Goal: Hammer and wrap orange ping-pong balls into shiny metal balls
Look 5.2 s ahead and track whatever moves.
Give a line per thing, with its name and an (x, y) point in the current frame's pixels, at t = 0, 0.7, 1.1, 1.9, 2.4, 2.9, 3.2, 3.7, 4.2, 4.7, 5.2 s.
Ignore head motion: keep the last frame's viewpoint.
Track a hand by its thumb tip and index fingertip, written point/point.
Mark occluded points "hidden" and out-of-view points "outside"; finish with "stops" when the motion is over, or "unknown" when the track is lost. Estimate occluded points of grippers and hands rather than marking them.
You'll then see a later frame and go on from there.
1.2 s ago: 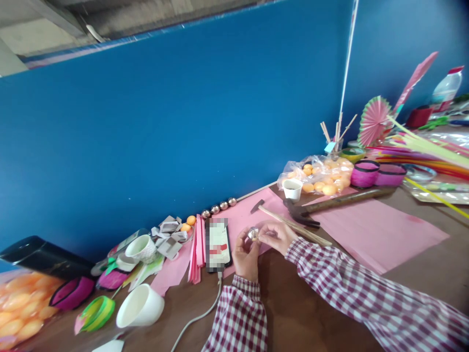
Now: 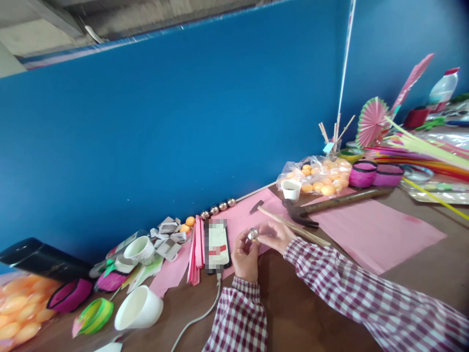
orange ball partly covered in shiny metal: (253, 236) (253, 235) (253, 237) (254, 236) (251, 238) (248, 236) (246, 235) stops
small hammer with light wooden handle: (289, 225) (289, 225) (289, 225) (289, 225) (289, 225) (287, 223) (292, 220) (299, 222) (294, 232) stops
left hand: (259, 240)/(249, 229) (259, 239)/(248, 228) (251, 237)/(248, 233) (252, 237)/(252, 231) (249, 235)/(248, 230) (245, 236)/(241, 228) (245, 236)/(240, 229) (244, 236)/(238, 230) (242, 235)/(242, 232) (240, 235)/(243, 233) (242, 235)/(238, 229)
right hand: (258, 237)/(261, 234) (259, 233)/(259, 230) (256, 242)/(256, 233) (259, 241)/(251, 228) (262, 234)/(255, 220) (281, 219)/(279, 219) (284, 214)/(279, 212) (289, 223)/(284, 217) (288, 229)/(275, 218) stops

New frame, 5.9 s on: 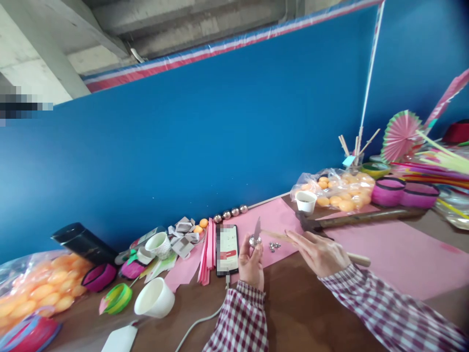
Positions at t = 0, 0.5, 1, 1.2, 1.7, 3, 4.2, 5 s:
left hand: (260, 245)/(249, 233) (260, 244)/(251, 234) (254, 242)/(250, 237) (251, 242)/(252, 238) (251, 242)/(254, 239) (250, 243)/(251, 242) stops

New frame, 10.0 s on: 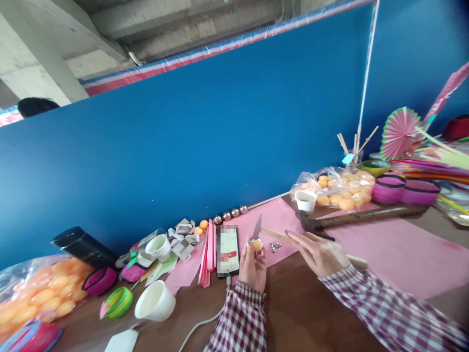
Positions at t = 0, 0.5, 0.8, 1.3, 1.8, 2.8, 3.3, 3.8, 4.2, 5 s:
orange ball partly covered in shiny metal: (256, 245) (254, 243) (255, 244) (257, 247) (256, 249) (260, 246) (261, 242) (263, 241) (265, 242) (269, 243)
small hammer with light wooden handle: (308, 243) (314, 236) (314, 235) (307, 239) (311, 242) stops
left hand: (250, 242)/(251, 237) (247, 243)/(251, 239) (248, 242)/(254, 241) (248, 242)/(256, 243) (248, 243)/(257, 244) (253, 241)/(258, 238) (260, 244)/(259, 238) (260, 243)/(257, 236) (262, 244)/(258, 235) (269, 247)/(263, 235)
right hand: (299, 242)/(289, 228) (305, 235)/(295, 220) (305, 233)/(294, 227) (302, 236)/(295, 231) (280, 243)/(277, 244) (280, 243)/(282, 245) (278, 239)/(279, 244) (278, 232)/(279, 237) (276, 238)/(275, 237) (274, 241)/(276, 243)

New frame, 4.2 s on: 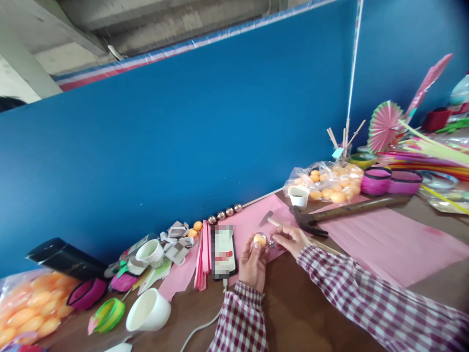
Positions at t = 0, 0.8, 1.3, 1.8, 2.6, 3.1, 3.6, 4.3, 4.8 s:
left hand: (257, 243)/(253, 234) (265, 245)/(259, 233) stops
right hand: (271, 235)/(270, 235) (269, 239)/(271, 241) (269, 239)/(271, 244) (269, 240)/(271, 245) (268, 242)/(271, 246) (268, 242)/(271, 247) (269, 242)/(271, 247) (268, 243)/(272, 245) (270, 243)/(266, 234)

